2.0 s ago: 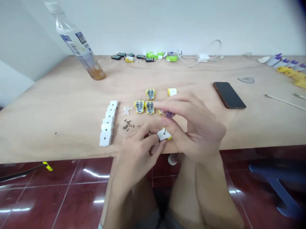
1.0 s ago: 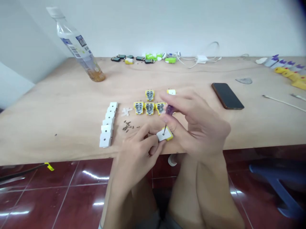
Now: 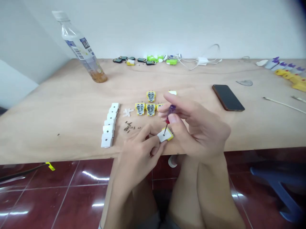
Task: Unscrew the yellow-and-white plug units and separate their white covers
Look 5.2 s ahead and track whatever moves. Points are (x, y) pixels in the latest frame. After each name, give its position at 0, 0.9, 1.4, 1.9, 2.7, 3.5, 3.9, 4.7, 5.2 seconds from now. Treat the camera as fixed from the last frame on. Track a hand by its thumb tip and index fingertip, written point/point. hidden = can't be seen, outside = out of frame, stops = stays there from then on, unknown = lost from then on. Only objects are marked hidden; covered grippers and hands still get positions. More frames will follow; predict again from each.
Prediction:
small purple-handled screwdriver: (169, 116) (171, 114) (174, 111) (207, 114) hidden (201, 108) (181, 114) (166, 131) (177, 116)
left hand: (162, 141)/(154, 154) (161, 141)/(154, 154) (162, 140)/(152, 154) (161, 140)/(150, 154) (160, 141)/(148, 154) (160, 139)/(150, 153) stops
right hand: (174, 119)/(166, 97) (171, 120)/(164, 97) (172, 116)/(167, 92) (200, 114)/(183, 99) (170, 141)/(164, 135) (177, 117)/(176, 94) (187, 97)/(166, 98) (169, 108)/(154, 118) (165, 119)/(174, 105)

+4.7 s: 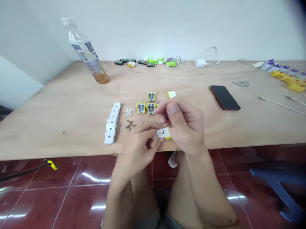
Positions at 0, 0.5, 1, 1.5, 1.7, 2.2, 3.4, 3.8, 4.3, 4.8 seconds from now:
small purple-handled screwdriver: (165, 125) (175, 112) (168, 114) (169, 117) (171, 116) (172, 117) hidden hidden hidden hidden
white plug cover: (163, 133) (163, 133) (164, 133) (163, 133) (164, 133) (163, 133) (163, 132) (162, 132) (150, 128) (101, 105)
left hand: (158, 138)/(150, 150) (160, 138)/(151, 150) (160, 138)/(151, 149) (160, 138)/(151, 149) (160, 138)/(151, 149) (160, 138)/(151, 150) (159, 137)/(154, 145) (158, 138)/(152, 149) (145, 131)/(143, 130) (106, 107)/(101, 107)
right hand: (167, 105)/(154, 114) (164, 115)/(172, 102) (166, 112)/(161, 102) (172, 115)/(157, 99) (171, 115)/(160, 100) (173, 113)/(159, 100) (189, 116)/(177, 102) (168, 139)/(155, 119) (170, 137)/(152, 120) (169, 136)/(156, 126)

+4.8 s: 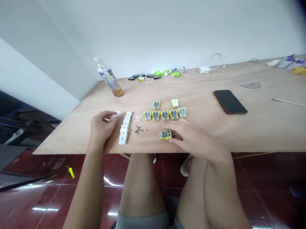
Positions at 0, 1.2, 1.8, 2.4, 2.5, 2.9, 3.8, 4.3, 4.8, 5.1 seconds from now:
small purple-handled screwdriver: hidden hidden hidden (184, 115) (181, 115) (181, 122) (173, 123) stops
left hand: (121, 115)/(117, 116) (121, 115)/(120, 117) (114, 118)/(108, 126) (107, 118)/(101, 128) (111, 119)/(103, 131) (167, 140)/(170, 130) (169, 139)/(169, 133) stops
right hand: (171, 139)/(159, 130) (169, 137)/(155, 127) (161, 139)/(154, 124) (177, 105)/(172, 90) (176, 103)/(170, 95) (185, 100)/(172, 108) (171, 104)/(161, 112) (174, 103)/(163, 112) (173, 104)/(163, 114) (175, 103)/(165, 114)

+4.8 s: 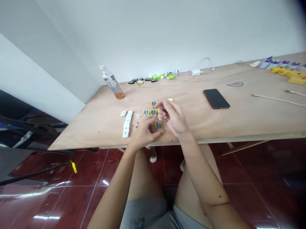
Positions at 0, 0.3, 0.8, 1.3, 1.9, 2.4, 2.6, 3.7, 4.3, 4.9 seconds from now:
right hand: (163, 99)/(157, 108) (165, 98)/(158, 108) (163, 99)/(157, 109) (160, 101)/(165, 115) (160, 108)/(164, 115) (166, 117)/(170, 119) (166, 118)/(171, 121) (160, 118)/(164, 123) (160, 114)/(156, 118) (160, 119)/(162, 121)

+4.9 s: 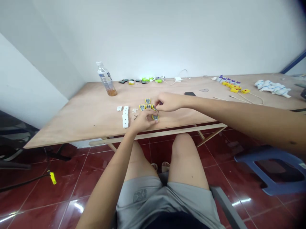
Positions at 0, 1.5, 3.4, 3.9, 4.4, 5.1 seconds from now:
small purple-handled screwdriver: (158, 106) hidden (152, 107) (154, 108) (154, 106) (163, 116)

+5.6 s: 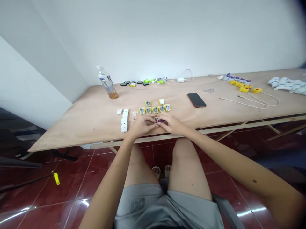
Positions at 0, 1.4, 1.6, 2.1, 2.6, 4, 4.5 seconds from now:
small purple-handled screwdriver: (162, 121) (141, 119) (141, 119) (141, 119) (162, 113) (162, 98) (170, 99)
yellow plug body: (156, 121) hidden hidden hidden (158, 120) (154, 102) (154, 102)
left hand: (158, 125)/(158, 124) (135, 120)/(137, 122) (135, 121)/(138, 122) (135, 119)/(136, 121) (130, 113)/(131, 116) (134, 121)/(140, 121) (135, 122)/(140, 122)
right hand: (159, 123)/(157, 125) (140, 120)/(137, 121) (138, 121)/(135, 121) (139, 120)/(135, 120) (158, 113)/(154, 113) (158, 100)/(155, 99) (164, 99)/(162, 98)

